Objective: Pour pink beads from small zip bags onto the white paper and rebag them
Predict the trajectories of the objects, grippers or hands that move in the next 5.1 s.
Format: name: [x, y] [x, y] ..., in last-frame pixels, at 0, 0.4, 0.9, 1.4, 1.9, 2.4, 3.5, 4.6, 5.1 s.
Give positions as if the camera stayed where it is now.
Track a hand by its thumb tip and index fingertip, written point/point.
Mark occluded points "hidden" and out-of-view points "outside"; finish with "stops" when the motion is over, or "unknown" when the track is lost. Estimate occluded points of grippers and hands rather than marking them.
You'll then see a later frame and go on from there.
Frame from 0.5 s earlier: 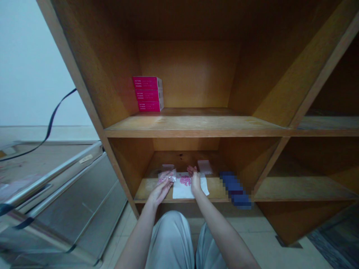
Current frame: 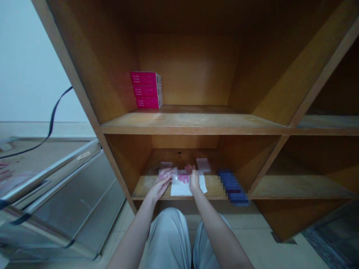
small clear zip bag: [169, 175] [173, 174] [177, 175] [178, 175] [180, 172] [179, 172] [176, 173] stops
left hand: [170, 177]/[170, 169] [174, 176]/[174, 169] [181, 178]/[180, 171] [184, 179]/[184, 173] [186, 177]/[185, 171] [185, 177]/[184, 172] [179, 176]/[179, 171] [171, 174]/[169, 168] [168, 172]/[171, 169]
right hand: [193, 168]/[188, 164] [193, 167]/[187, 165] [191, 167]/[184, 166] [188, 167]/[181, 167] [191, 167]/[184, 166] [193, 167]/[186, 166] [193, 169]/[187, 167] [176, 171]/[177, 174] [181, 169]/[182, 170]

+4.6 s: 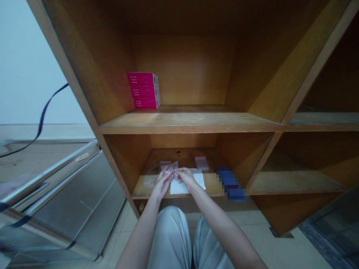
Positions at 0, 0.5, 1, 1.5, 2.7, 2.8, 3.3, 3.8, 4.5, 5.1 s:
small clear zip bag: [172, 170] [173, 170] [174, 176] [175, 176] [175, 176] [175, 176] [175, 181] [174, 181] [175, 176] [187, 162]
left hand: [169, 173]/[168, 167] [167, 172]/[170, 168] [169, 173]/[171, 172] [171, 173]/[171, 172] [173, 175]/[173, 174] [173, 175]/[173, 174] [173, 176]/[173, 175] [172, 176]/[172, 176] [169, 173]/[172, 171] [166, 172]/[170, 169]
right hand: [175, 169]/[176, 173] [179, 167]/[180, 169] [179, 173]/[179, 174] [178, 172]/[177, 174] [177, 173]/[177, 175] [177, 173]/[176, 175] [175, 175]/[174, 175] [174, 175]/[174, 179] [178, 169]/[176, 170] [189, 163]/[189, 160]

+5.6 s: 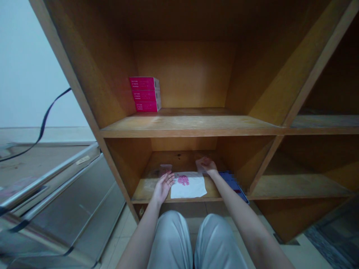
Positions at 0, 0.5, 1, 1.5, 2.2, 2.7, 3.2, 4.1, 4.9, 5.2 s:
small clear zip bag: [193, 166] [198, 166] [203, 166] stops
small clear zip bag: [165, 169] [165, 169] [165, 169] [166, 170] [162, 163] [166, 173] [166, 176] stops
left hand: [168, 176]/[171, 172] [167, 176]/[170, 172] [174, 178]/[176, 175] [164, 169]/[165, 169] [161, 164]/[161, 162] [159, 174]/[158, 172] [160, 176]/[159, 176] [159, 176]/[159, 176] [163, 180]/[164, 178] [165, 178]/[165, 175]

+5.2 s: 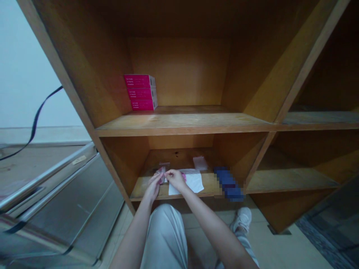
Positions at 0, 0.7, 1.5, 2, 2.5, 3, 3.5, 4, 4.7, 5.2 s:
left hand: [163, 175]/[162, 173] [163, 177]/[162, 175] [164, 177]/[163, 177] [162, 177]/[161, 177] [160, 175]/[160, 174] [161, 177]/[160, 171] [160, 176]/[158, 167] [163, 178]/[161, 171] [170, 177]/[169, 166] [168, 174]/[166, 169]
right hand: [166, 174]/[164, 177] [163, 176]/[164, 175] [166, 175]/[165, 175] [168, 171]/[168, 170] [169, 172]/[165, 174] [172, 171]/[167, 170] [169, 173]/[166, 170] [166, 170]/[164, 171] [170, 173]/[168, 174] [185, 163]/[183, 164]

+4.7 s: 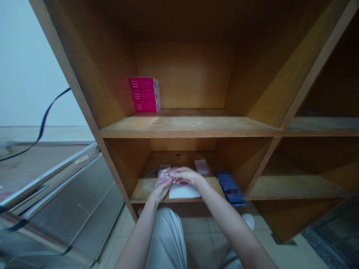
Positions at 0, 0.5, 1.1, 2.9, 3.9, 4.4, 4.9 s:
small clear zip bag: [165, 176] [167, 176] [169, 176] [179, 176] [181, 176] stops
left hand: [172, 180]/[170, 169] [169, 177]/[167, 171] [171, 179]/[169, 172] [185, 183]/[183, 172] [187, 181]/[186, 172] stops
right hand: [171, 176]/[169, 177] [186, 166]/[184, 167] [192, 170]/[186, 167] unknown

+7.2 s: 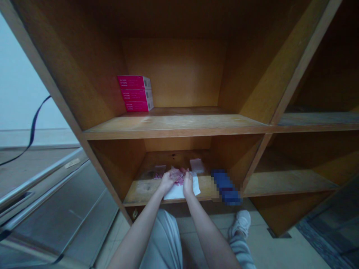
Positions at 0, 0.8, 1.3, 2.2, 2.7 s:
small clear zip bag: [176, 175] [175, 174] [175, 174] [162, 177] [161, 177]
left hand: [181, 176]/[180, 173] [179, 176]/[179, 171] [180, 176]/[178, 170] [164, 178]/[164, 172] [164, 179]/[163, 173]
right hand: [187, 172]/[181, 169] [187, 172]/[181, 169] [187, 172]/[182, 169] [176, 173]/[176, 175] [167, 175]/[167, 178]

